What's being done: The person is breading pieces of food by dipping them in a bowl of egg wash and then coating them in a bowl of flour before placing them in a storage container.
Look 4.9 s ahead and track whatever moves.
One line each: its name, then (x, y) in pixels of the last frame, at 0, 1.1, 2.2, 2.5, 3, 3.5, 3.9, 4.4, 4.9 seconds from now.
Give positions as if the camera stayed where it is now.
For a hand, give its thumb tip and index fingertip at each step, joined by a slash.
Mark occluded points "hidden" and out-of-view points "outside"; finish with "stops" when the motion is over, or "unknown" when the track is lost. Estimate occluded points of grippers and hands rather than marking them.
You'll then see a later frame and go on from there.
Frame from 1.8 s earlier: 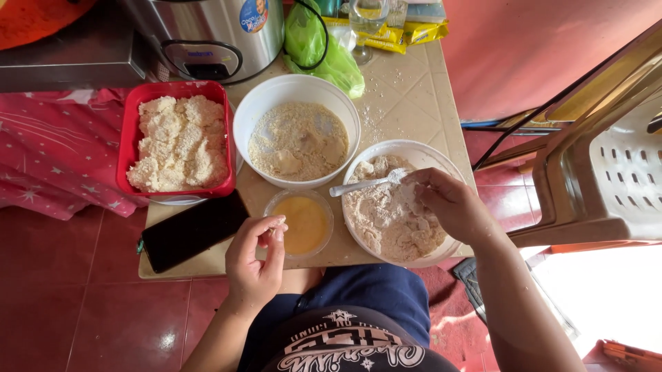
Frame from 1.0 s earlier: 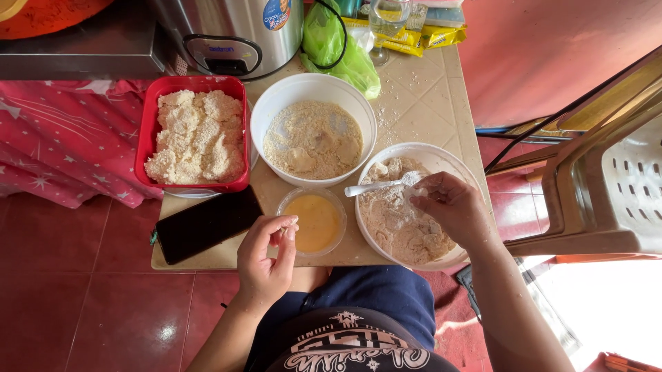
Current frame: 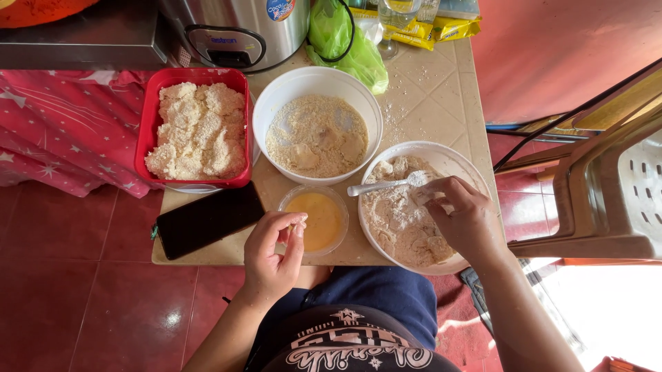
left hand: (298, 225)/(305, 215) (299, 225)/(306, 216) (301, 225)/(308, 218) (294, 229)/(301, 221) (306, 238)/(313, 232) (301, 243)/(310, 235) (309, 242)/(318, 237) (309, 241)/(319, 233) (302, 237)/(311, 231)
right hand: (429, 204)/(429, 190) (419, 207)/(428, 197) (404, 231)/(407, 228) (418, 208)/(411, 206) (397, 208)/(392, 202) (400, 215)/(397, 210) (417, 211)/(412, 201) (419, 209)/(419, 191) (411, 212)/(400, 205)

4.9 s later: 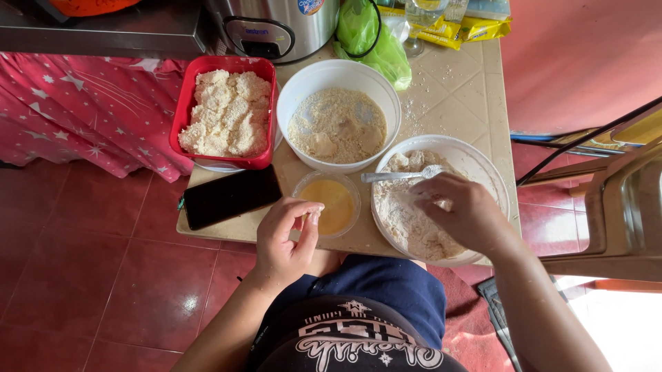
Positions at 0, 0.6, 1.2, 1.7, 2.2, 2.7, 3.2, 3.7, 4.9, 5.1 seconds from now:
small flour-coated food piece: (424, 196) (434, 189) (316, 214) (318, 204) (327, 198) (336, 204) (340, 204) (340, 203) (329, 193) (325, 202)
left hand: (313, 212)/(322, 207) (307, 207)/(316, 202) (269, 207)/(275, 199) (316, 213)/(310, 219) (304, 200)/(303, 207) (340, 212)/(323, 200) (333, 209)/(329, 206) (333, 223)/(327, 210) (327, 186)/(320, 183) (304, 193)/(311, 204)
right hand: (423, 201)/(412, 194) (438, 198)/(431, 179) (323, 201)/(316, 199) (405, 210)/(398, 193) (427, 220)/(429, 203) stops

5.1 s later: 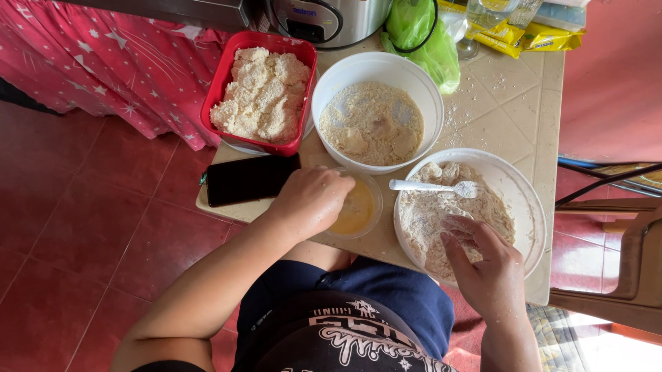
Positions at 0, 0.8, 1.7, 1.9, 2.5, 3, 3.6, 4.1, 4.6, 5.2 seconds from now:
small flour-coated food piece: (349, 202) (356, 200) hidden hidden (349, 197) (347, 206) (348, 209) (347, 206) (353, 153) (371, 103)
left hand: (328, 188)/(333, 201) (339, 196)/(342, 209) (345, 194)/(348, 201) (344, 190)/(344, 198) (343, 194)/(335, 193) (343, 207)/(334, 207) (343, 209)/(334, 214) (344, 206)/(334, 204) (350, 143)/(341, 153) (360, 93)/(368, 103)

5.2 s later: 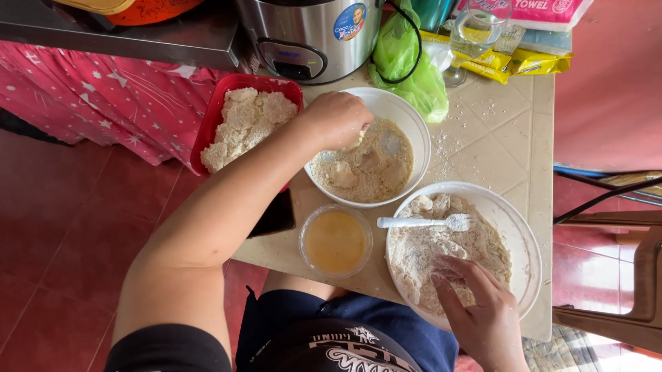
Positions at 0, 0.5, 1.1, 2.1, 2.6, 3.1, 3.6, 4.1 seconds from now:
small flour-coated food piece: (358, 136) hidden hidden hidden (363, 154) (363, 154) (363, 154) hidden
left hand: (346, 127)/(355, 136) (352, 172)/(369, 181) (360, 171)/(366, 185) (352, 135)/(360, 145) (331, 147)/(334, 148) (339, 186)/(330, 156) (327, 155)/(335, 165) (355, 177)/(360, 186)

